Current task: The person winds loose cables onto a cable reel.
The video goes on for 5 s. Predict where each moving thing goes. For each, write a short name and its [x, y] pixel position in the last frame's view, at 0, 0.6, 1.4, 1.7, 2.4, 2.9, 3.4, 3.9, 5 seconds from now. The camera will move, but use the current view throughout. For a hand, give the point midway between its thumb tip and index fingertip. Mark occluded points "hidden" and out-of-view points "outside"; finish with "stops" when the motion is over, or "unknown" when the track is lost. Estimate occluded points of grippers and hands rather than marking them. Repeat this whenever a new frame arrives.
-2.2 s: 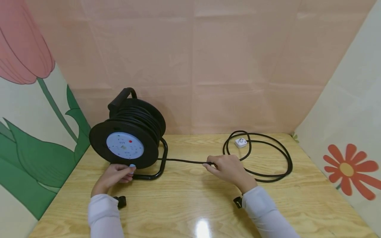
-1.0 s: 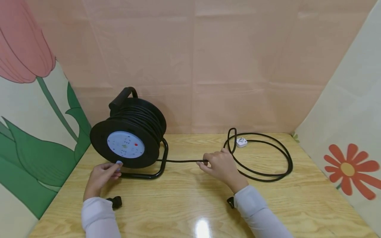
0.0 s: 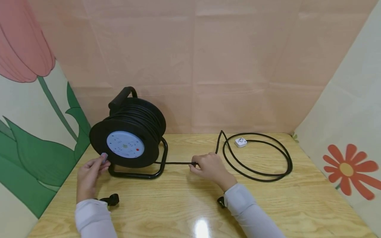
black cable with white plug: [253, 171] [254, 170] [254, 169] [255, 169] [256, 169] [257, 170] [259, 171] [266, 181] [254, 159]
left hand: [116, 156] [110, 150] [104, 144] [103, 143] [102, 138] stops
right hand: [201, 165] [194, 166] [185, 165] [184, 165] [178, 166] [177, 167] [188, 170] [211, 168] [272, 166]

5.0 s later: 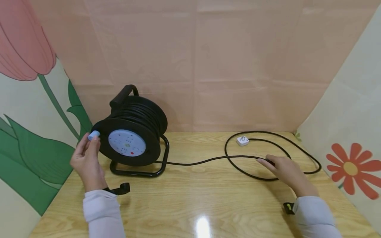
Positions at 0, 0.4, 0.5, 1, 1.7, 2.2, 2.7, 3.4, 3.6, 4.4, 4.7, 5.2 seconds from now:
black cable with white plug: [256, 157] [263, 153] [263, 153] [261, 156] [254, 157] [247, 160] [243, 161] [238, 160] [238, 160] [228, 159] [224, 160] [225, 147]
left hand: [102, 135] [103, 135] [103, 134] [105, 131] [108, 127] [116, 124] [122, 123] [131, 124] [133, 124] [145, 128] [151, 131] [159, 138]
right hand: [274, 165] [285, 162] [285, 161] [278, 162] [270, 163] [262, 164] [255, 166] [250, 164] [249, 163] [239, 164] [234, 164] [228, 162]

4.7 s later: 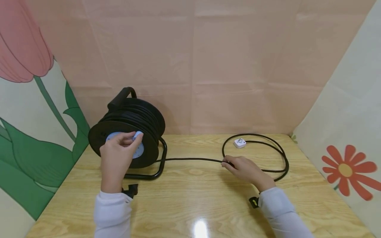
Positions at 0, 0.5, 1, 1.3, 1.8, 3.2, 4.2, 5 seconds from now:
black cable with white plug: [221, 161] [223, 149] [254, 167] [254, 167] [254, 166] [247, 166] stops
left hand: [149, 133] [157, 140] [161, 146] [162, 151] [163, 157] [157, 169] [150, 170] [144, 171]
right hand: [232, 165] [225, 164] [221, 164] [217, 164] [209, 164] [192, 166] [185, 165] [180, 166]

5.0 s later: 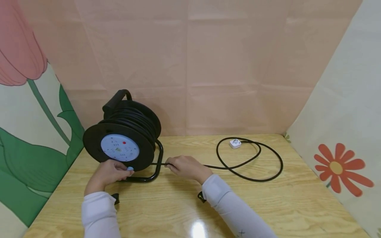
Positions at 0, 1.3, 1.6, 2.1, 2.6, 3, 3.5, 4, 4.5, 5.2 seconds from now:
black cable with white plug: [240, 165] [238, 163] [237, 163] [246, 155] [238, 156] [235, 147] [241, 143] [249, 147] [247, 149] [239, 151]
left hand: [140, 173] [133, 173] [133, 173] [133, 173] [131, 173] [131, 173] [130, 173] [129, 173] [126, 172] [120, 169]
right hand: [176, 167] [188, 171] [201, 171] [226, 168] [252, 159] [253, 150] [260, 147] [272, 151] [268, 153] [260, 155]

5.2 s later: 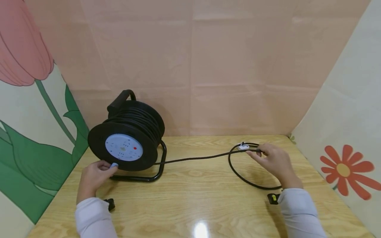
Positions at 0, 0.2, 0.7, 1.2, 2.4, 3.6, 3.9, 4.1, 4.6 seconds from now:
black cable with white plug: [243, 151] [242, 151] [238, 151] [233, 152] [226, 150] [224, 151] [221, 151] [220, 152] [216, 151]
left hand: [124, 169] [122, 167] [115, 163] [110, 158] [101, 147] [100, 137] [102, 134] [104, 132] [109, 130]
right hand: [264, 156] [262, 156] [254, 155] [247, 154] [241, 154] [232, 154] [227, 154] [226, 155] [222, 153]

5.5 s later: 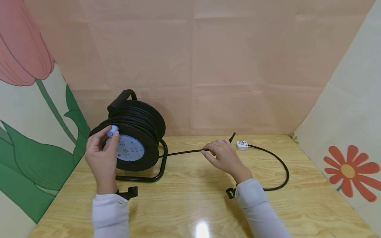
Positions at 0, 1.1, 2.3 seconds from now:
black cable with white plug: [232, 138] [225, 155] hidden
left hand: [124, 130] [146, 135] unknown
right hand: [212, 153] [198, 154] unknown

